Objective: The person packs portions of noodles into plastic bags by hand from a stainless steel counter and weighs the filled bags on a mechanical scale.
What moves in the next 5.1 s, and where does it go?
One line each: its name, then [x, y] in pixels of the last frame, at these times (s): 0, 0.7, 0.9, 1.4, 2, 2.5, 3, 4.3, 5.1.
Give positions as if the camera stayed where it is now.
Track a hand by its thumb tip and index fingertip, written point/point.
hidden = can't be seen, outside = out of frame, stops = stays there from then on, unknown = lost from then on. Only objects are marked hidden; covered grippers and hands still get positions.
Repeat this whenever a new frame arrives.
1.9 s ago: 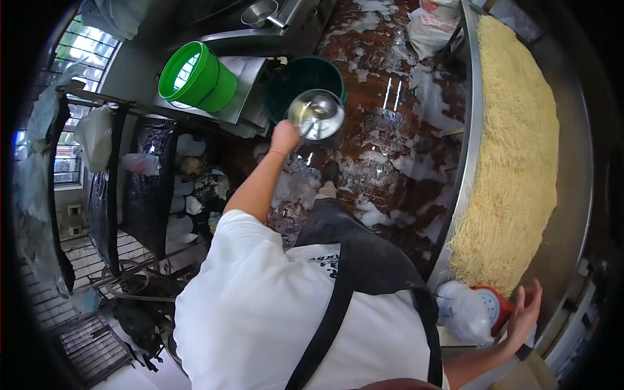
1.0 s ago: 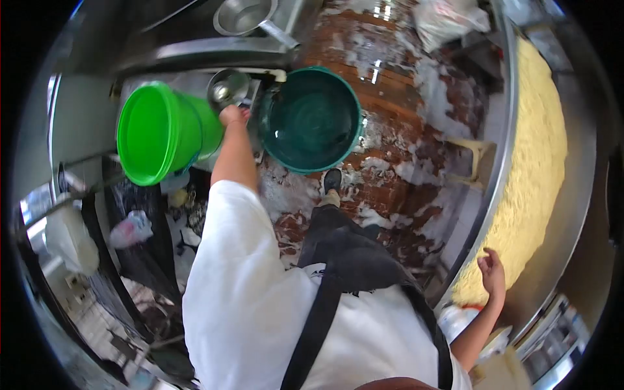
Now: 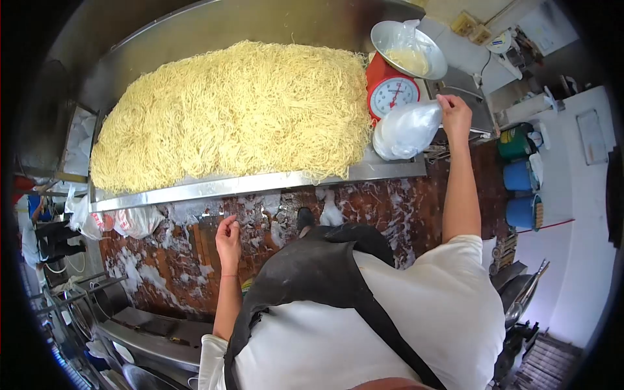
clear plastic noodle bag: [406, 54] [413, 27] [344, 11] [234, 119] [222, 127] [231, 132] [213, 68] [210, 88] [221, 101]
left hand: [235, 224]/[235, 219] [203, 174]/[206, 171] [188, 162]/[193, 161] [226, 118]/[233, 124] [200, 105]/[207, 107] [220, 113]/[225, 111] [186, 33]/[191, 41] [221, 91]/[220, 90] [219, 94]/[219, 99]
right hand: [440, 95]/[444, 98] [416, 24]/[421, 22] outside [228, 142]/[223, 136] [309, 56]/[318, 44] [301, 97]/[304, 79] outside [226, 89]/[228, 70] [260, 113]/[261, 101]

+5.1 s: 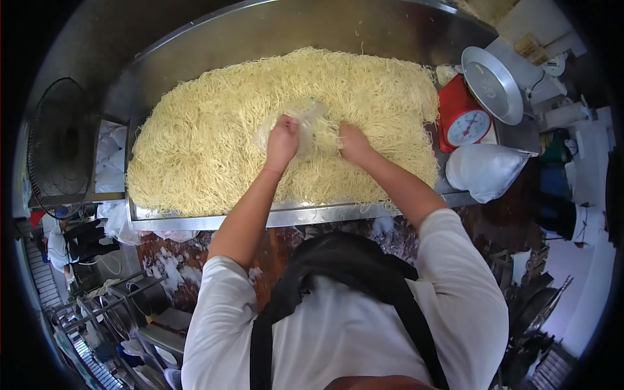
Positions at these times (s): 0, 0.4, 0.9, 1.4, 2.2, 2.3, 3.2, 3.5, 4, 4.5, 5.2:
clear plastic noodle bag: [295, 127] [318, 142] [328, 149] [317, 150] [299, 124] [297, 126] [288, 120] [283, 133] [290, 152] [272, 150] [270, 158]
left hand: [296, 122]/[295, 126] [322, 114]/[324, 116] [343, 115]/[343, 109] [327, 129]/[330, 116] [282, 124]/[294, 108] [280, 123]/[288, 104] [268, 93]/[275, 98] [266, 85]/[274, 94] [303, 136]/[298, 123] [262, 136]/[262, 116] [256, 148]/[254, 133]
right hand: [338, 140]/[339, 125] [311, 143]/[302, 135] [313, 136]/[309, 127] [355, 146]/[360, 119] [372, 118]/[365, 103] [340, 119]/[325, 98] [315, 137]/[308, 127] [282, 133]/[280, 129] [332, 140]/[323, 121] [359, 98]/[360, 93] [312, 117]/[303, 113]

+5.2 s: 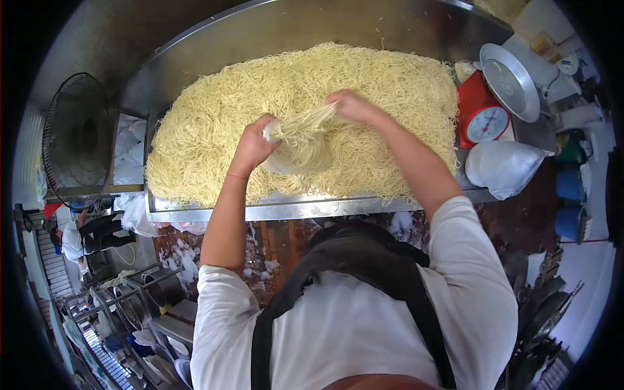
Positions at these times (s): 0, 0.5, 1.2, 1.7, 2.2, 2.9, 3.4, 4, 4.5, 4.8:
clear plastic noodle bag: [295, 149] [294, 164] [294, 159] [352, 121] [542, 71] [532, 90] [535, 91] [401, 128] [363, 138] [351, 146]
left hand: [281, 139]/[280, 124] [266, 148]/[257, 144] [264, 123]/[273, 132] [322, 82]/[319, 82] [561, 47]/[556, 54] [537, 53]/[521, 47] [539, 49]/[531, 50] [380, 85]/[385, 96] [314, 106]/[323, 112] [303, 113]/[313, 120]
right hand: [336, 110]/[327, 106] [360, 120]/[353, 102] [298, 126]/[293, 118] [389, 80]/[383, 77] [541, 72]/[540, 72] [438, 114]/[432, 104] [520, 125]/[526, 115] [433, 102]/[427, 104] [441, 70]/[427, 78] unknown

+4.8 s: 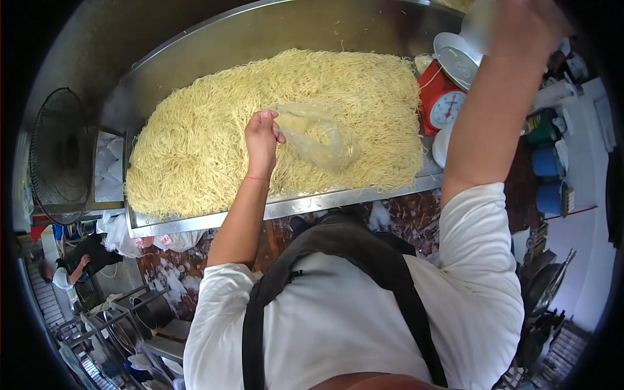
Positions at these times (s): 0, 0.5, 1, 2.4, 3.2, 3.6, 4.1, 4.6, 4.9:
clear plastic noodle bag: [314, 136] [311, 150] [315, 151] [327, 158] [320, 127] [322, 145] [319, 142] [340, 136] [320, 129]
left hand: [268, 111]/[277, 116] [272, 122]/[281, 127] [280, 117]/[289, 122] [316, 127]/[317, 132] [271, 114]/[279, 119] [310, 140]/[301, 120] [312, 130]/[318, 128] [277, 121]/[296, 125] [314, 141]/[327, 145]

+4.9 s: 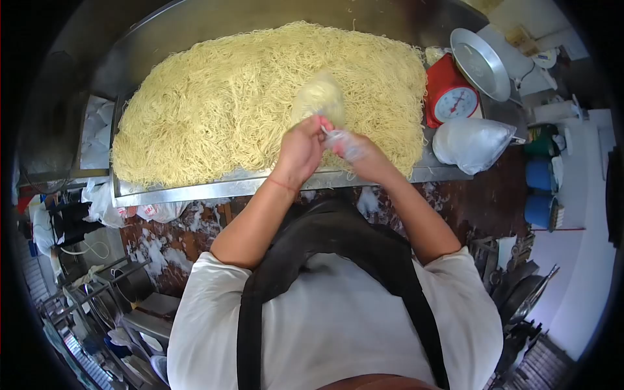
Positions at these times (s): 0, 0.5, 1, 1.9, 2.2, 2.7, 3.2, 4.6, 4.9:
clear plastic noodle bag: [321, 105] [302, 117] [305, 122] [209, 106] [114, 88] [120, 98] stops
clear plastic noodle bag: hidden hidden hidden hidden hidden hidden hidden [400, 128] [306, 43]
left hand: [316, 115]/[329, 120] [292, 109]/[296, 105] [285, 106]/[279, 95] [162, 86]/[168, 92] [90, 83]/[91, 89] [233, 75]/[235, 70] [368, 118]/[371, 114] [395, 96]/[392, 96] [272, 63]/[275, 49]
right hand: [332, 142]/[328, 141] [297, 93]/[295, 89] [294, 105]/[293, 94] [315, 72]/[316, 67] [336, 90]/[337, 88] [370, 107]/[370, 106] [504, 138]/[515, 135] [366, 151]/[367, 146] [363, 108]/[379, 79]

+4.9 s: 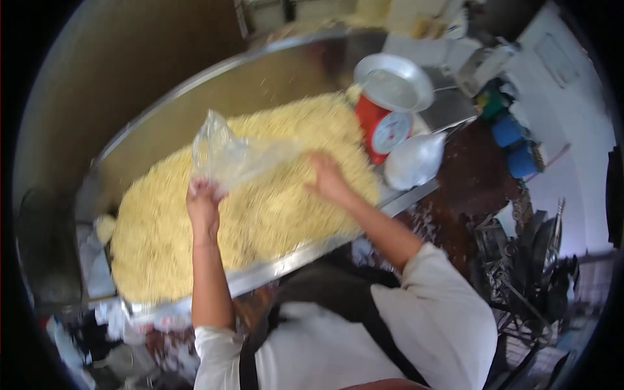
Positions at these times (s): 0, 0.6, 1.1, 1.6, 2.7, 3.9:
clear plastic noodle bag: [232, 156] [251, 256] [289, 241] [189, 122] [208, 185] [206, 181]
handful of yellow noodles: hidden [297, 104] [278, 152] [264, 79] [227, 175] [245, 187]
left hand: [212, 186]/[210, 172] [200, 243]/[200, 236] [227, 242]/[226, 241] [146, 116]/[145, 127] [226, 205]/[225, 205] [183, 182]/[189, 183]
right hand: [305, 186]/[308, 154] [295, 99]/[296, 91] [283, 157]/[282, 139] outside [223, 180]/[225, 153] [262, 185]/[249, 166]

